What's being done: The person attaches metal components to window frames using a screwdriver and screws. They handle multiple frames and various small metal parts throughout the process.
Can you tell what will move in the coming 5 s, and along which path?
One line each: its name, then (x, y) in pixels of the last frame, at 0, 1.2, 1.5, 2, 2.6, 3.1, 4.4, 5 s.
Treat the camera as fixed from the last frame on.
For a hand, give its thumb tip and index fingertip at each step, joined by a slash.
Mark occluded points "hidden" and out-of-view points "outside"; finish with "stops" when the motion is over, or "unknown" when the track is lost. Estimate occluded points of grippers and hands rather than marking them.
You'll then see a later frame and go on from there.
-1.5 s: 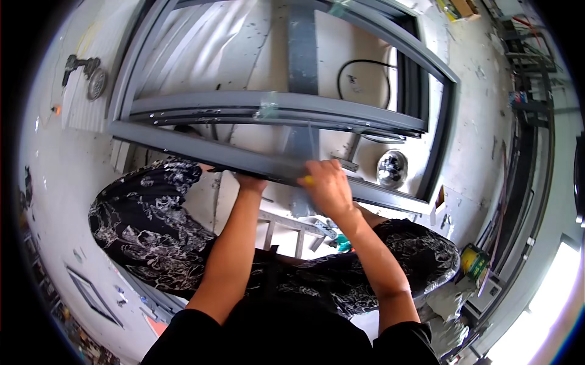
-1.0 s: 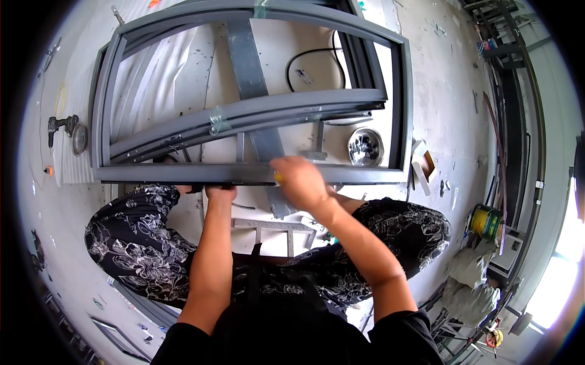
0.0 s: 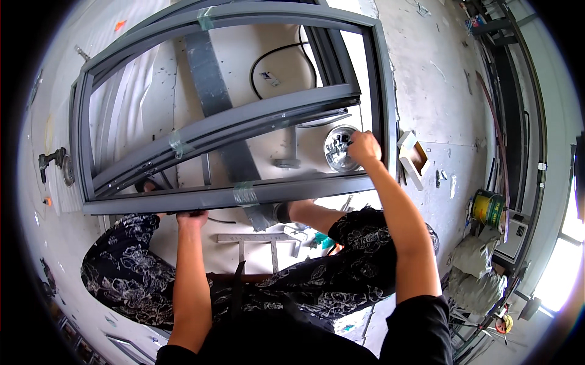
gray metal window frame: (236, 105) (239, 117) (238, 116) (230, 108) (214, 95) (207, 92) (210, 98) (210, 98)
yellow T-handle screwdriver: hidden (340, 154) (341, 153) (341, 137) (344, 154) (270, 222) (245, 287) (278, 321)
left hand: (184, 198)/(189, 192) (185, 206)/(191, 198) (187, 203)/(193, 196) (187, 197)/(192, 189) (197, 180)/(199, 169) (203, 183)/(207, 180) (227, 248)/(226, 245) (196, 247)/(192, 242)
right hand: (353, 143)/(353, 139) (338, 156)/(342, 158) (342, 152)/(346, 155) (338, 129)/(338, 129) (346, 137)/(346, 133) (266, 199)/(268, 190) (235, 263)/(227, 243) (258, 293)/(249, 280)

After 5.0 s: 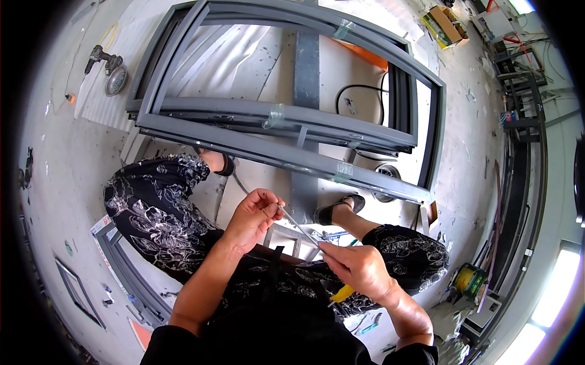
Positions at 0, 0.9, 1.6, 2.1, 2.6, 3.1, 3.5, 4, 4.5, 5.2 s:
yellow T-handle screwdriver: (340, 288) (348, 283) (328, 230) (326, 202) (308, 187) (309, 171) (310, 172) (313, 171) (314, 174) (317, 185)
left hand: (274, 205)/(272, 200) (280, 210)/(280, 207) (280, 178)/(287, 178) (288, 173)/(292, 172) (290, 174)/(294, 173) (295, 167)/(302, 167) (298, 161)/(300, 167) (299, 164)/(306, 165) (301, 163)/(306, 165) (303, 166)/(311, 165)
right hand: (330, 259)/(326, 246) (331, 253)/(326, 243) (332, 216)/(329, 204) (320, 202)/(325, 188) (308, 191)/(308, 178) (300, 174)/(304, 158) (321, 195)/(309, 164) (307, 185)/(311, 151) (325, 174)/(320, 144) (319, 167)/(322, 171)

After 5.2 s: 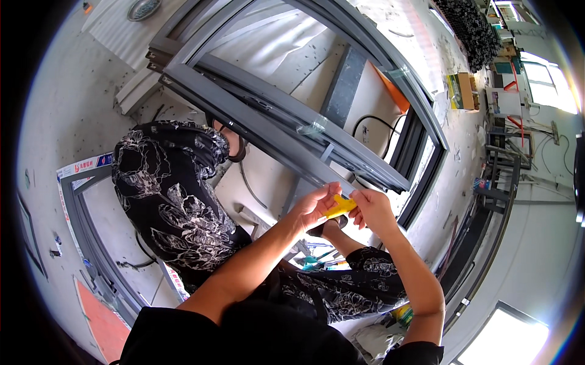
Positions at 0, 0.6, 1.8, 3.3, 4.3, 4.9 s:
yellow T-handle screwdriver: (340, 206) (339, 195) (331, 198) (349, 197) (335, 201) (327, 180)
left hand: (329, 184)/(335, 185) (331, 180)/(336, 187) (331, 180)/(333, 189) (331, 184)/(337, 188) (297, 182)/(295, 170) (300, 185)/(303, 164)
right hand: (354, 195)/(351, 198) (350, 215)/(347, 195) (348, 221)/(340, 199) (347, 201)/(361, 180) (322, 205)/(336, 204) (313, 185)/(318, 193)

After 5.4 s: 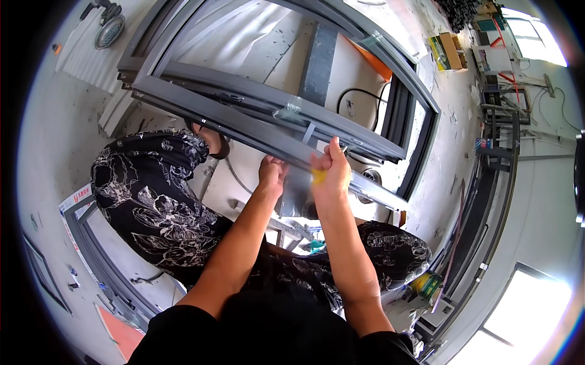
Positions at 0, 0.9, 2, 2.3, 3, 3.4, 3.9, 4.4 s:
gray metal window frame: (292, 93) (300, 83) (320, 91) (325, 94) (338, 95) (325, 98) (317, 95) (303, 105)
yellow T-handle screwdriver: (318, 175) (371, 179) (367, 191) (370, 193) (359, 188) (359, 187) (344, 194) (335, 194)
left hand: (283, 171)/(279, 150) (276, 154)/(275, 150) (287, 140)/(294, 136) (305, 163)/(311, 162) (262, 161)/(268, 165) (229, 140)/(231, 145) (169, 30)/(166, 37) (144, 21)/(140, 33)
right hand: (334, 137)/(327, 151) (356, 173)/(363, 169) (362, 194)/(368, 195) (366, 196)/(372, 198) (354, 192)/(361, 192) (353, 192)/(359, 191) (335, 199)/(341, 197) (327, 197)/(333, 195)

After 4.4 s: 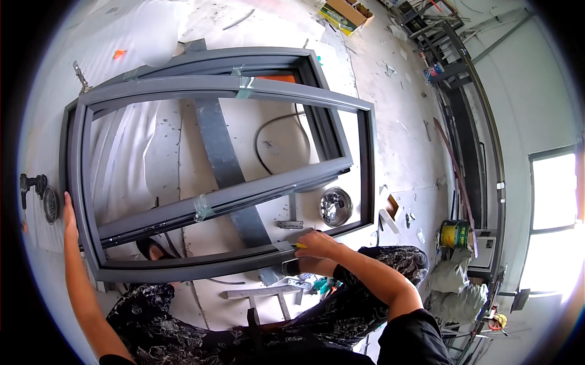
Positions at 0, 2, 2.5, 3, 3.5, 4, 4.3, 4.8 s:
gray metal window frame: (224, 178) (264, 155) (412, 248) (443, 310) (424, 302) (358, 297) (416, 218) (430, 262)
yellow T-handle screwdriver: (300, 245) hidden hidden hidden hidden hidden hidden (437, 309)
right hand: (293, 254)/(299, 246) (331, 257)/(329, 249) unknown

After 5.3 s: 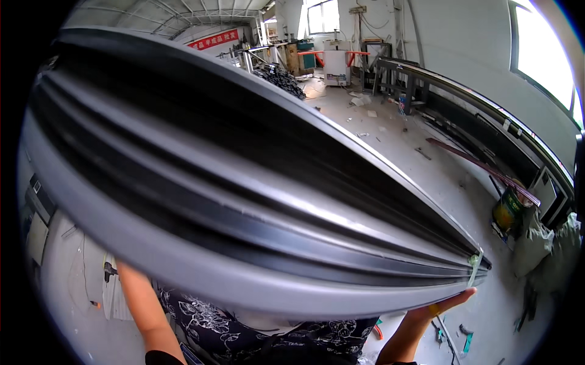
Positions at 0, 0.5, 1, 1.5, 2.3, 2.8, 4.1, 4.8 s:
gray metal window frame: (261, 196) (253, 199) (204, 204) (130, 231) hidden hidden hidden hidden
yellow T-handle screwdriver: (437, 315) (390, 284) (383, 269) (262, 202) (116, 309) outside hidden outside
left hand: (112, 189)/(122, 180) (231, 209)/(269, 182) (209, 203)/(241, 183) (80, 217)/(109, 173) unknown
right hand: (469, 293)/(462, 260) (430, 260)/(407, 237) (405, 235)/(383, 216) (252, 148)/(234, 158) (87, 272)/(87, 289) (114, 362)/outside unknown

